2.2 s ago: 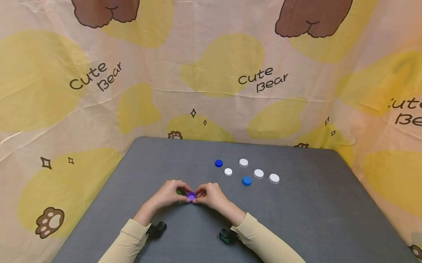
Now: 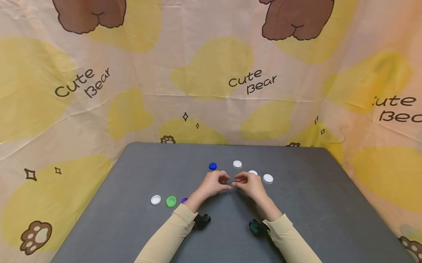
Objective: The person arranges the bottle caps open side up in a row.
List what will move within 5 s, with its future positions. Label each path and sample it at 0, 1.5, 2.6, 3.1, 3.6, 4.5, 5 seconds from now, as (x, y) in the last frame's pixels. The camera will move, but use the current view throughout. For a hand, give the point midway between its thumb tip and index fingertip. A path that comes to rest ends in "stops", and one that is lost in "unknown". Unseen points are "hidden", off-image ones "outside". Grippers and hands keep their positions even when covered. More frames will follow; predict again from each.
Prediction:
light blue bottle cap: hidden (240, 182) (236, 185) (229, 187) (221, 192) (213, 196) (210, 196)
left hand: (228, 184) (237, 184) (233, 186) (227, 189) (219, 194) (211, 198) (207, 198)
right hand: (231, 182) (240, 184) (235, 187) (228, 190) (221, 194) (212, 198) (208, 198)

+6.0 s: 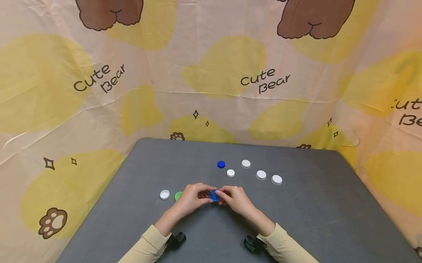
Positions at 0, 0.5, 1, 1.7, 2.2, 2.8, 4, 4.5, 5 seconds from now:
left hand: (212, 196) (210, 196) (208, 194) (207, 195) (207, 197) (206, 199) (209, 193) (218, 182) (224, 177)
right hand: (213, 195) (211, 195) (209, 195) (208, 196) (208, 198) (208, 200) (212, 199) (226, 187) (233, 179)

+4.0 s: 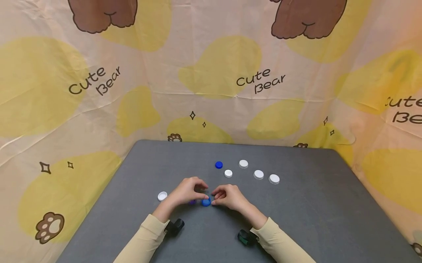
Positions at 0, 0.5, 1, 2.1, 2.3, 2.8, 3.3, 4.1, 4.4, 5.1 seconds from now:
small white bottle cap: (228, 173) (228, 173) (228, 173) (229, 174) (229, 174) (229, 174) (229, 175) (228, 180) (228, 182) (226, 187)
left hand: (206, 194) (216, 182) (222, 177) (225, 176) (225, 176) (225, 177) (226, 177) (225, 182) (224, 184) (223, 190)
right hand: (210, 199) (224, 187) (231, 180) (228, 177) (228, 177) (228, 177) (228, 178) (227, 182) (226, 185) (224, 190)

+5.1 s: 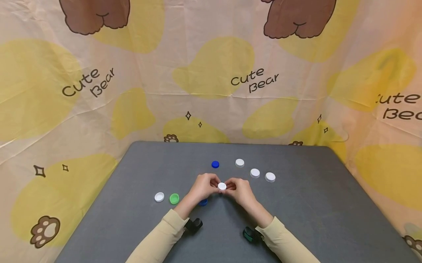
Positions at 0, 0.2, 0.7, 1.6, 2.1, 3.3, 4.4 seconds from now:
small white bottle cap: (222, 186) (222, 188) (220, 191) (218, 194) stops
left hand: (220, 189) (220, 190) (218, 194) (215, 196) (216, 195) (213, 197) (214, 199)
right hand: (220, 189) (220, 190) (218, 194) (216, 196) (216, 196) (215, 195) (215, 200)

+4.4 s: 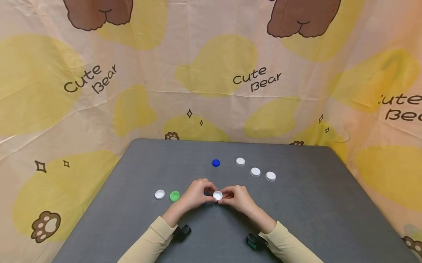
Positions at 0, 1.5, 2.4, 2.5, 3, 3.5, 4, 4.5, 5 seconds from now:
left hand: (215, 197) (215, 200) (210, 177) (210, 176) (211, 167) (212, 162) stops
right hand: (216, 199) (215, 200) (221, 182) (221, 181) (221, 171) (218, 166) stops

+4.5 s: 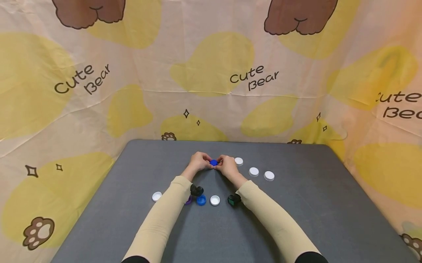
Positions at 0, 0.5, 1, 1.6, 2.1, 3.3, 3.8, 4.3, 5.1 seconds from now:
dark blue bottle cap: (214, 163) (214, 163) (215, 163) (216, 164) (218, 168) (223, 180) (225, 186) (227, 190) (230, 193)
left hand: (210, 164) (210, 164) (211, 165) (213, 165) (215, 168) (220, 183) (221, 189) (224, 193) (228, 196)
right hand: (213, 164) (214, 165) (214, 165) (215, 166) (217, 169) (221, 183) (223, 188) (225, 191) (229, 195)

